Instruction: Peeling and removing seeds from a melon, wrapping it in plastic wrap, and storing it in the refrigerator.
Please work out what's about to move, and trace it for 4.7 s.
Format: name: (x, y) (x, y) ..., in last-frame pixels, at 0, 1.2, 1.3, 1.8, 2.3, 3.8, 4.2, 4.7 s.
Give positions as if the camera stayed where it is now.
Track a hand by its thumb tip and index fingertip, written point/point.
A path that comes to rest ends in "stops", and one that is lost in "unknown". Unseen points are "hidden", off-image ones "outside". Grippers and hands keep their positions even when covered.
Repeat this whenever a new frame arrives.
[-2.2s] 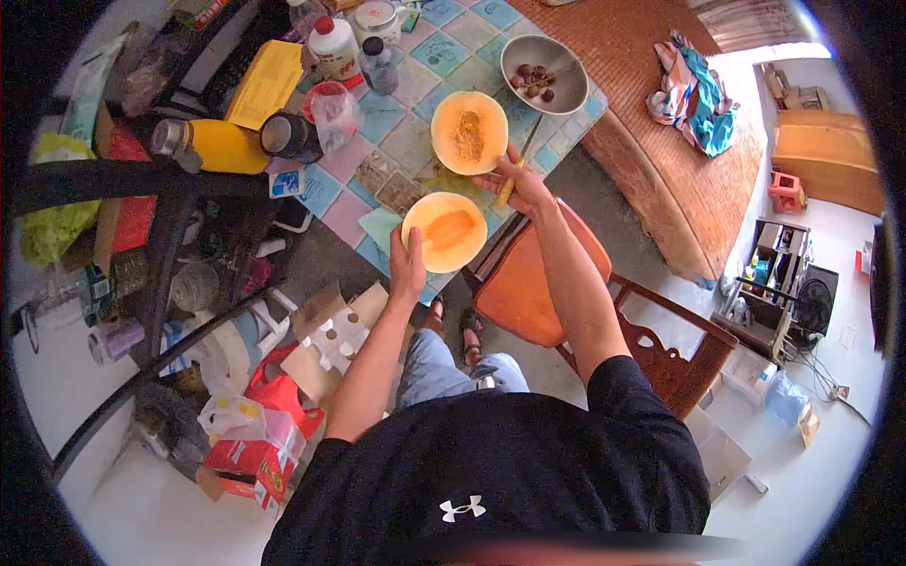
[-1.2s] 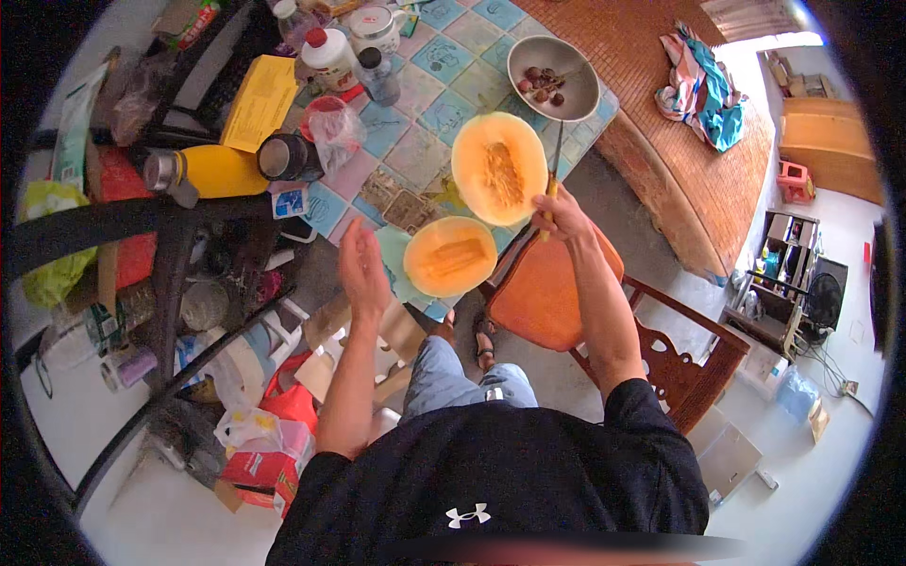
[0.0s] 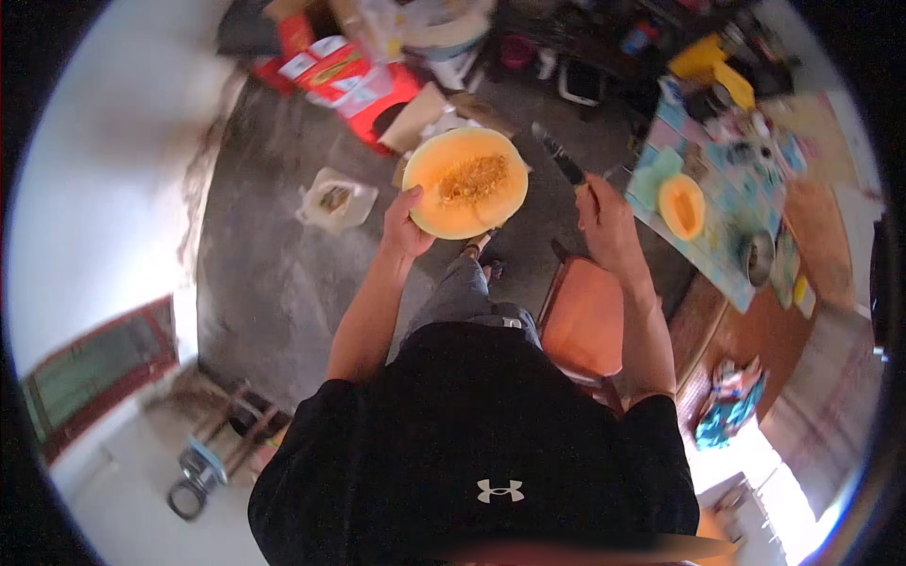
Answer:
orange melon half: (464, 183) (259, 240) (264, 239) (302, 225) (314, 220) (312, 225) stops
yellow-handled knife: (566, 166) (275, 243) (279, 248) (317, 228) (331, 218) (330, 210) (324, 213) (317, 222)
left hand: (413, 186)/(440, 164) (249, 255)/(248, 238) (253, 252)/(252, 237) (295, 234)/(288, 224) (308, 227)/(300, 218) (299, 231)/(298, 224) stops
right hand: (575, 192)/(577, 182) (285, 248)/(290, 241) (290, 248)/(294, 243) (327, 226)/(331, 225) (338, 214)/(345, 215) (337, 213)/(339, 211) (332, 213)/(337, 213) (328, 215)/(334, 216)

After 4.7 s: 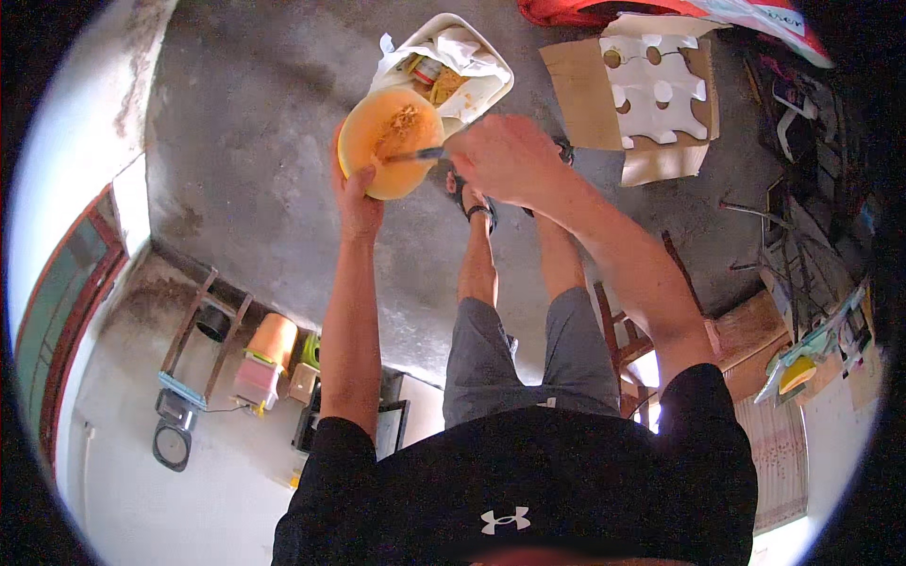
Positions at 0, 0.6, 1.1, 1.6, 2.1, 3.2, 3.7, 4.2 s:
yellow-handled knife: (425, 154) (427, 159) (440, 147) (445, 153) (422, 167) (425, 162) (423, 135) (425, 108)
left hand: (368, 165)/(349, 121) (362, 173)/(344, 126) (378, 177)/(351, 124) (384, 180)/(355, 125) (352, 176)/(359, 139) (350, 166)/(363, 133) (358, 157)/(361, 128) (360, 145)/(372, 122)
right hand: (463, 152)/(471, 153) (468, 167)/(479, 161) (475, 166)/(481, 160) (480, 175)/(487, 167) (463, 170)/(473, 170) (458, 175)/(464, 172) (464, 133)/(463, 125) (459, 90)/(458, 82)

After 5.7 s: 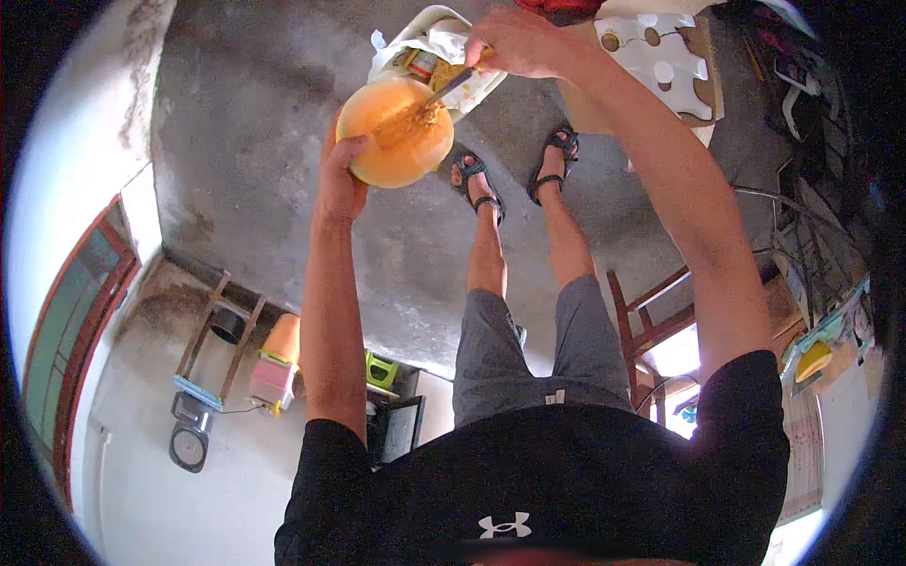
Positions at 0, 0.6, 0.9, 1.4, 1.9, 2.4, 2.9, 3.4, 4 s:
yellow-handled knife: (454, 83) (420, 97) (436, 99) (437, 128) (443, 125) (437, 120) (439, 114) (449, 103) (449, 110)
left hand: (357, 138)/(360, 105) (351, 142)/(361, 112) (354, 142)/(365, 112) (361, 144)/(355, 104) (368, 140)/(350, 103) (364, 133)/(344, 99) (365, 135)/(343, 99) (378, 136)/(345, 96) (383, 150)/(346, 104)
right hand: (477, 66)/(471, 65) (452, 88)/(444, 80) (468, 86)/(456, 78) (465, 133)/(467, 123) (469, 131)/(471, 123) (463, 129)/(466, 124) (467, 123)/(468, 120) (474, 119)/(480, 119) (476, 113)/(490, 113)

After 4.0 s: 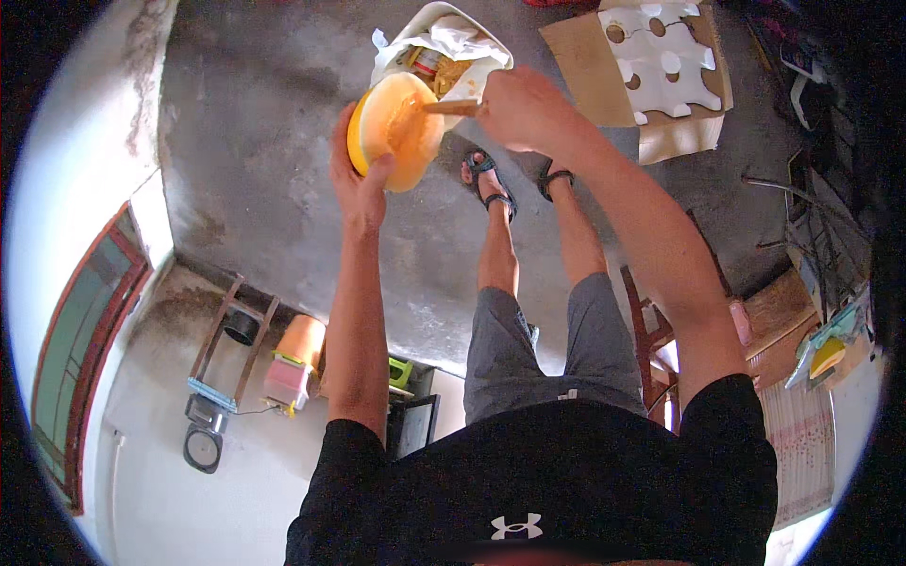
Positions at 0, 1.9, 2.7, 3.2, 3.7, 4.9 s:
yellow-handled knife: (456, 108) (424, 135) (427, 128) (437, 118) (446, 112) (436, 120)
left hand: (390, 150)/(351, 106) (372, 155)/(346, 117) (370, 153)/(346, 121) stops
right hand: (484, 110)/(498, 109) (457, 144)/(469, 145) (455, 151)/(466, 142) (467, 140)/(475, 138) (477, 135)/(485, 129) (467, 133)/(477, 132)

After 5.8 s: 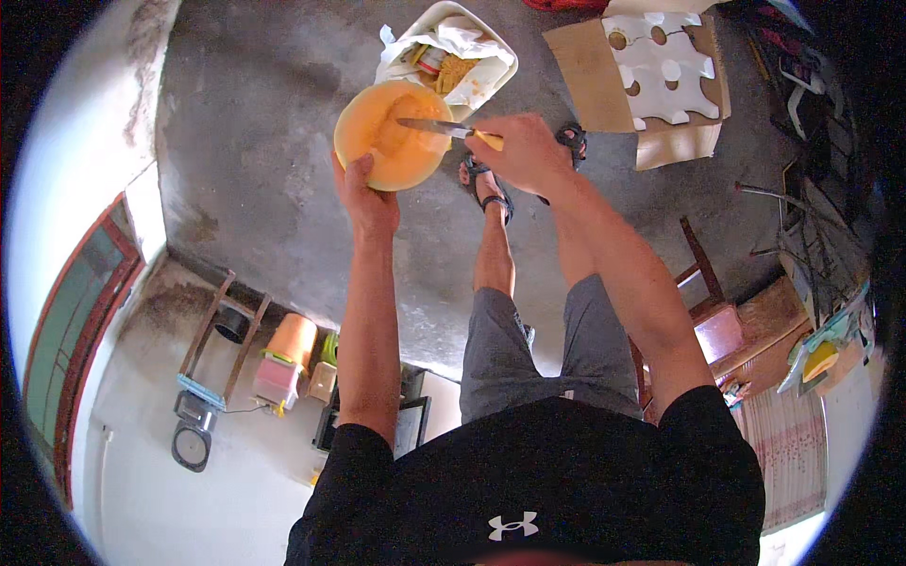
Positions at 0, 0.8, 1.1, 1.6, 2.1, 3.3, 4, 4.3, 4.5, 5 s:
orange melon half: (394, 134) (391, 140) (392, 141) (389, 138) (383, 138) (368, 150) (351, 162) (345, 176) (331, 184) (343, 176)
yellow-handled knife: (449, 129) (439, 114) (440, 116) (447, 132) (466, 111) (434, 113) (444, 83) (434, 123) (419, 170) (490, 89)
left hand: (366, 157)/(351, 127) (363, 163)/(345, 130) (366, 161)/(349, 129) (365, 159)/(345, 127) (351, 164)/(336, 131) (343, 177)/(323, 138) (311, 201)/(326, 155) (305, 225)/(312, 173) (296, 240)/(279, 176) (302, 226)/(311, 177)
right hand: (471, 138)/(478, 130) (462, 127)/(475, 124) (466, 130)/(478, 130) (474, 143)/(486, 141) (480, 126)/(487, 117) (460, 120)/(466, 115) (477, 103)/(473, 90) (456, 137)/(455, 116) (455, 188)/(466, 172) (493, 105)/(499, 93)

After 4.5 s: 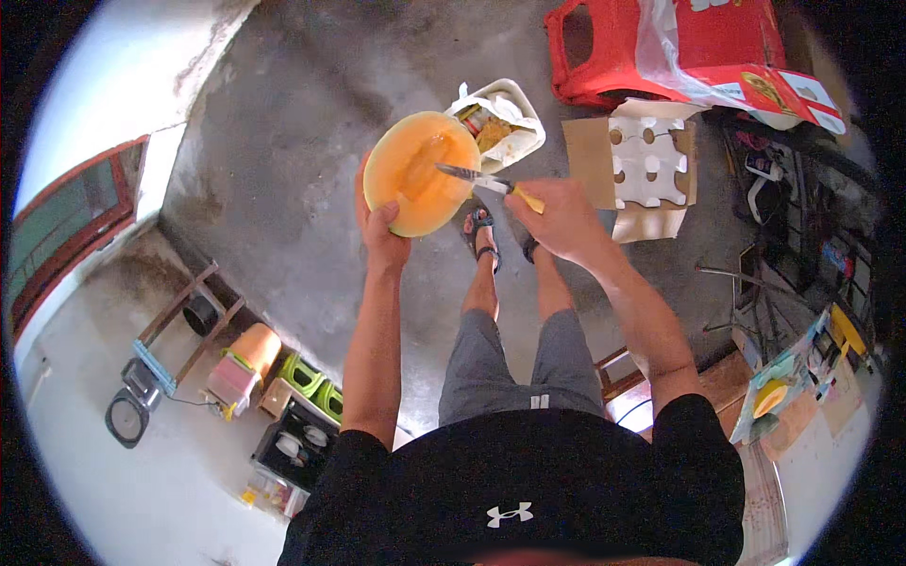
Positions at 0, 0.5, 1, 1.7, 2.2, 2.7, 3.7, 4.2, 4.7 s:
orange melon half: (422, 173) (414, 177) (410, 176) (378, 193) (448, 181) (773, 387) (726, 456) (773, 395) (762, 374)
yellow-handled knife: (488, 181) (522, 151) (475, 175) (511, 150) (597, 166) (745, 441) (707, 479) (745, 434) (758, 408)
left hand: (385, 201)/(375, 155) (373, 202)/(384, 171) (388, 201)/(367, 156) (354, 215)/(344, 185) (383, 210)/(407, 162) (745, 394)/(773, 347) (750, 443)/(746, 435) (787, 392)/(779, 386) (776, 370)/(764, 367)
right hand: (512, 197)/(516, 192) (522, 163)/(527, 156) (496, 191)/(505, 187) (525, 160)/(526, 158) (592, 193)/(595, 191) (758, 434)/(751, 406) (713, 476)/(718, 463) (744, 436)/(740, 435) (752, 416)/(745, 414)

